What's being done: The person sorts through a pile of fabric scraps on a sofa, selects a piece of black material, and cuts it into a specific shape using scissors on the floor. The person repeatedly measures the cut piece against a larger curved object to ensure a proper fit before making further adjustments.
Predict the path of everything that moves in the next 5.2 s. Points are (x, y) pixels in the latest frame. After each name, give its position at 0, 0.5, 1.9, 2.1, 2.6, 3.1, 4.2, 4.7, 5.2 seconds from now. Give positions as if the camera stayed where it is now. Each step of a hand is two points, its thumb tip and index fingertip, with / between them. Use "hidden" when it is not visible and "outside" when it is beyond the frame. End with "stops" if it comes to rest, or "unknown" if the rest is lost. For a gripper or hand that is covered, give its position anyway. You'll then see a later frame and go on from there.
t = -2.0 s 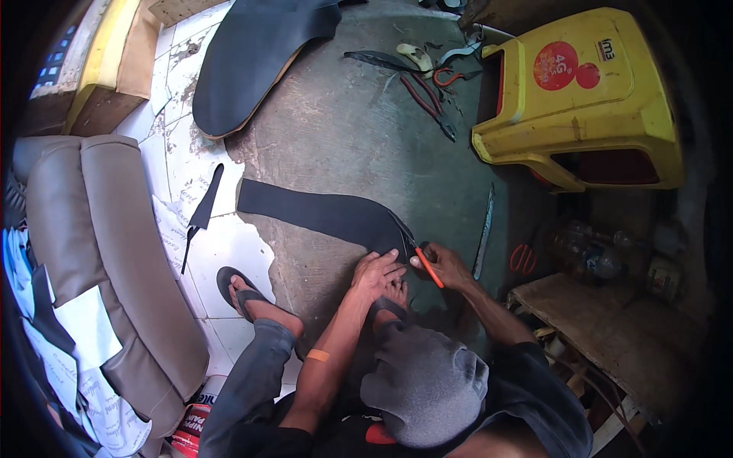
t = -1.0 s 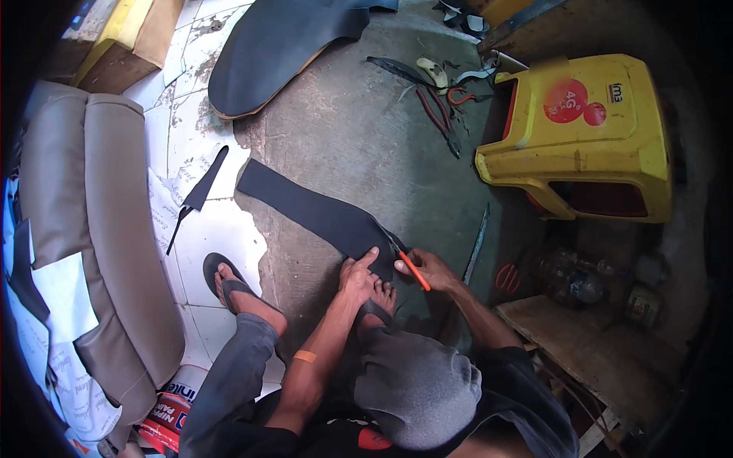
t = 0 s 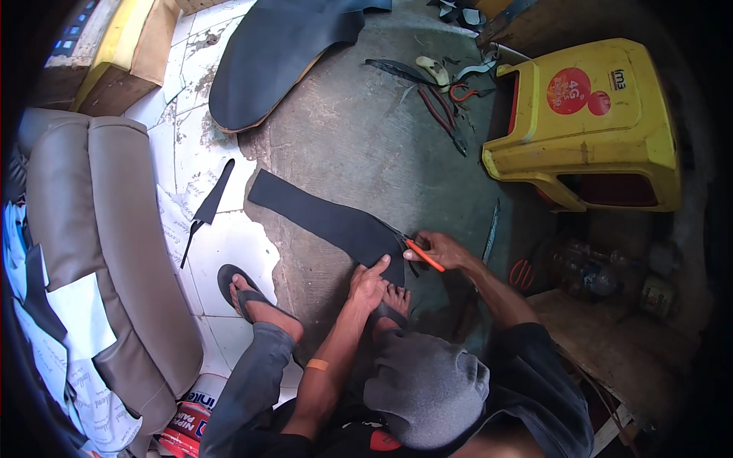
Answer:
curved black material strip: (334, 222) (334, 222) (331, 228) (343, 226) (342, 219) (332, 216) (317, 137) (301, 101) (289, 102)
orange-handled scissors: (410, 244) (406, 238) (460, 186) stops
left hand: (386, 257)/(384, 250) (387, 259)/(385, 251) (378, 269)/(380, 261) (388, 268)/(387, 263) (315, 230)/(305, 226) (277, 180)/(271, 176) (235, 133)/(229, 134) (229, 138)/(223, 139) (225, 139)/(221, 141)
right hand: (404, 256)/(421, 254) (403, 253)/(421, 247) (432, 212)/(448, 201) (430, 229)/(437, 216) (383, 234)/(385, 231) (385, 226)/(387, 221) (382, 137)/(386, 133) (358, 71)/(360, 66) (334, 50)/(347, 48)

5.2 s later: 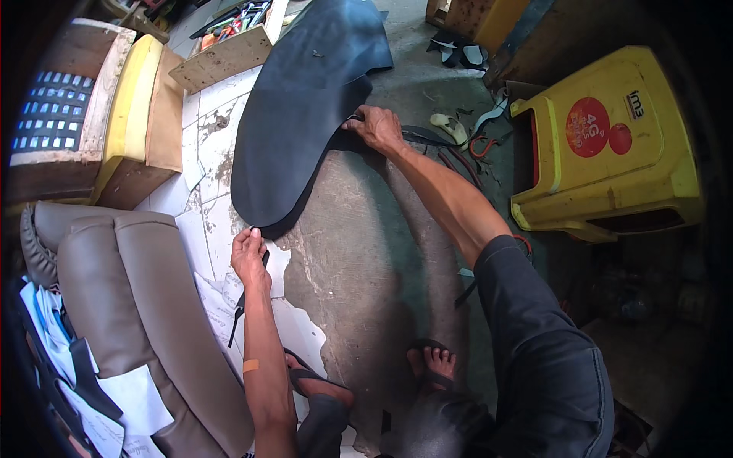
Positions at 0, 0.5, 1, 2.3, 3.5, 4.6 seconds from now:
curved black material strip: (312, 185) (310, 181) (304, 189) (390, 285) (390, 288) (421, 311)
orange-handled scissors: (522, 243) (522, 243) (522, 243) (522, 243) (522, 243) (499, 257)
left hand: (256, 229)/(251, 230) (252, 230)/(247, 231) (252, 230)/(247, 232) (307, 255)/(302, 251) (392, 288)/(392, 286) (374, 265)/(368, 255)
right hand: (347, 124)/(358, 118) (344, 117)/(357, 111) (344, 118)/(358, 112) (468, 291)/(473, 295) (445, 328)/(448, 333) (497, 254)/(501, 229)

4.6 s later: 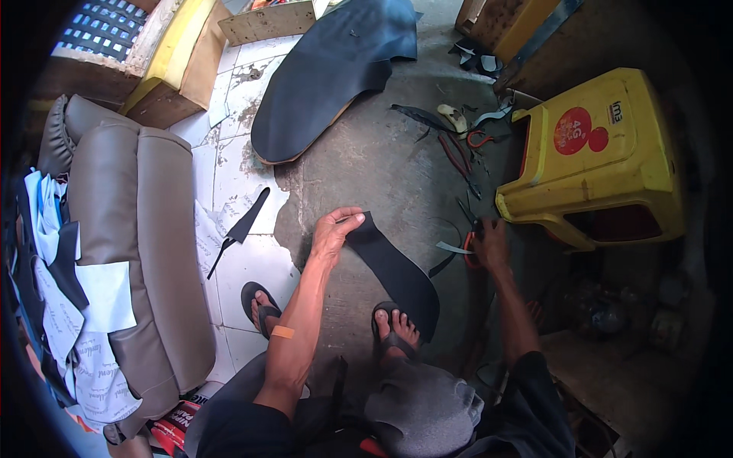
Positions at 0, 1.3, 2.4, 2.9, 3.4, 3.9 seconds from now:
curved black material strip: (395, 270) (394, 269) (332, 223) (341, 225) stops
orange-handled scissors: (475, 229) (421, 238) (426, 287) stops
left hand: (359, 217)/(356, 209) (374, 222)/(364, 203) (381, 250)/(379, 238) (404, 262)/(406, 256) (405, 270)/(407, 264) (404, 272)/(408, 267)
right hand: (476, 240)/(484, 218) (420, 259)/(438, 242) (416, 299)/(432, 306) (414, 303)/(425, 308) stops

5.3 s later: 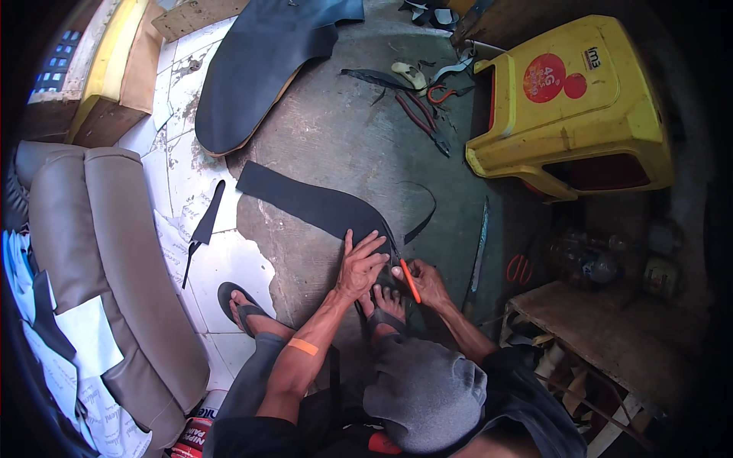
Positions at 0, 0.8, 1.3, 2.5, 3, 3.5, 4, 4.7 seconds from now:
curved black material strip: (326, 208) (331, 203) (334, 203) (336, 201) (328, 192) stops
orange-handled scissors: (402, 261) (407, 259) (403, 256) (398, 247) (399, 247) (398, 249) (399, 249) (396, 241)
left hand: (383, 265)/(387, 259) (380, 274)/(385, 271) (377, 279)/(381, 276) (375, 283)/(379, 279) (360, 220)/(359, 193) (354, 216)/(354, 189) (356, 219)/(346, 189) (358, 221)/(343, 190)
right hand: (394, 271)/(411, 279) (397, 269)/(412, 272) (395, 266)/(410, 269) (389, 258)/(411, 262) (389, 260)/(412, 262) (388, 260)/(410, 263) (388, 259)/(411, 263) (385, 252)/(407, 253)

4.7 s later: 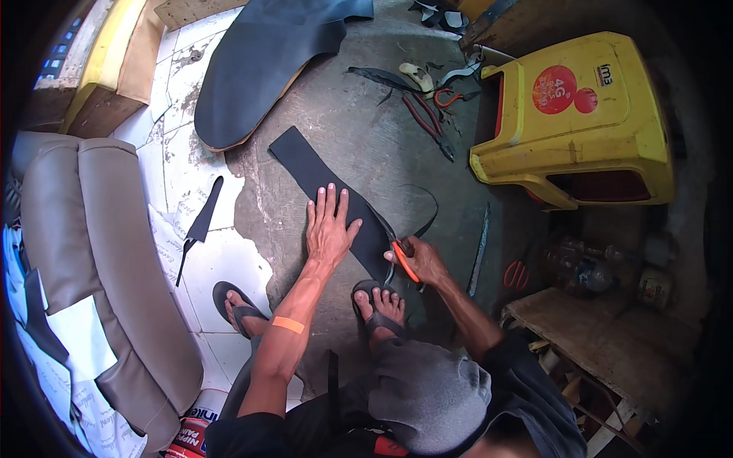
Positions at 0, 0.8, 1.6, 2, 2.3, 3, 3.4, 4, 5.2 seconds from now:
curved black material strip: (329, 197) (332, 194) (330, 195) (331, 197) (333, 199) (335, 203) (339, 201) (335, 201) (308, 149)
orange-handled scissors: (395, 244) (395, 238) (388, 230) (386, 226) (383, 223) (492, 216) stops
thin black offcut: (435, 213) (435, 213) (435, 213) (435, 213) (435, 213) (435, 213) (455, 231) (383, 94) (383, 94)
thin black offcut: (391, 266) (391, 266) (391, 266) (391, 266) (391, 266) (391, 266) (391, 266) (376, 217) (397, 178)
right hand: (385, 255)/(406, 256) (384, 249)/(404, 248) (379, 242)/(401, 239) (377, 239)/(399, 235) (375, 236)/(398, 231) (425, 230)/(437, 204) (461, 234)/(462, 230) (375, 233)/(386, 219) (364, 147)/(371, 140)

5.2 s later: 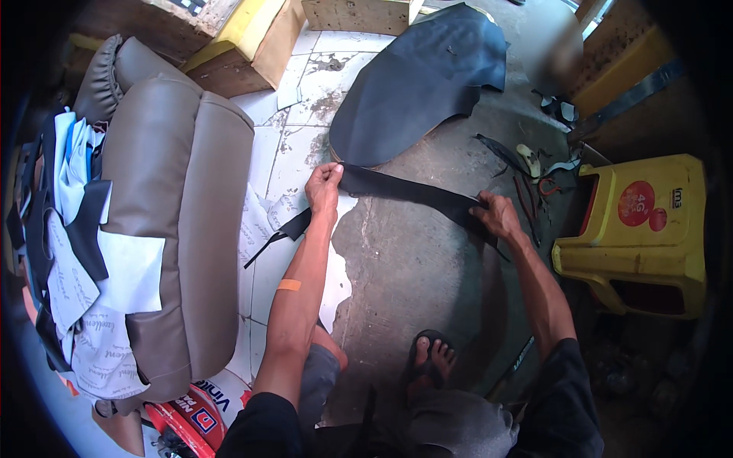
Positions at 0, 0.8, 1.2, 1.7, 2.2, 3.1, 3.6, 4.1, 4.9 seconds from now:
curved black material strip: (418, 194) (387, 156) (386, 155) (383, 154) (381, 158) (401, 161) (384, 115) (388, 161) (273, 288)
black-covered motorcycle seat: (415, 82) (415, 82) (415, 82) (415, 82) (415, 82) (415, 82) (415, 82) (422, 112) (400, 244)
thin black offcut: (497, 248) hidden hidden hidden hidden (500, 182) (479, 160) (479, 160) hidden
left hand: (341, 166)/(336, 164) (330, 168)/(326, 167) (329, 167)/(325, 167) (327, 166)/(323, 167) (327, 166)/(323, 167) (311, 174)/(309, 172) (316, 163)/(309, 165) (330, 206)/(333, 196) (242, 290)/(245, 277)
right hand: (474, 211)/(480, 206) (449, 122)/(458, 119) (447, 119)/(460, 117) (449, 118)/(465, 113) (449, 115)/(472, 108) (478, 130)/(482, 131) (505, 193)/(506, 188) (499, 257)/(493, 256) (538, 183)/(530, 189)

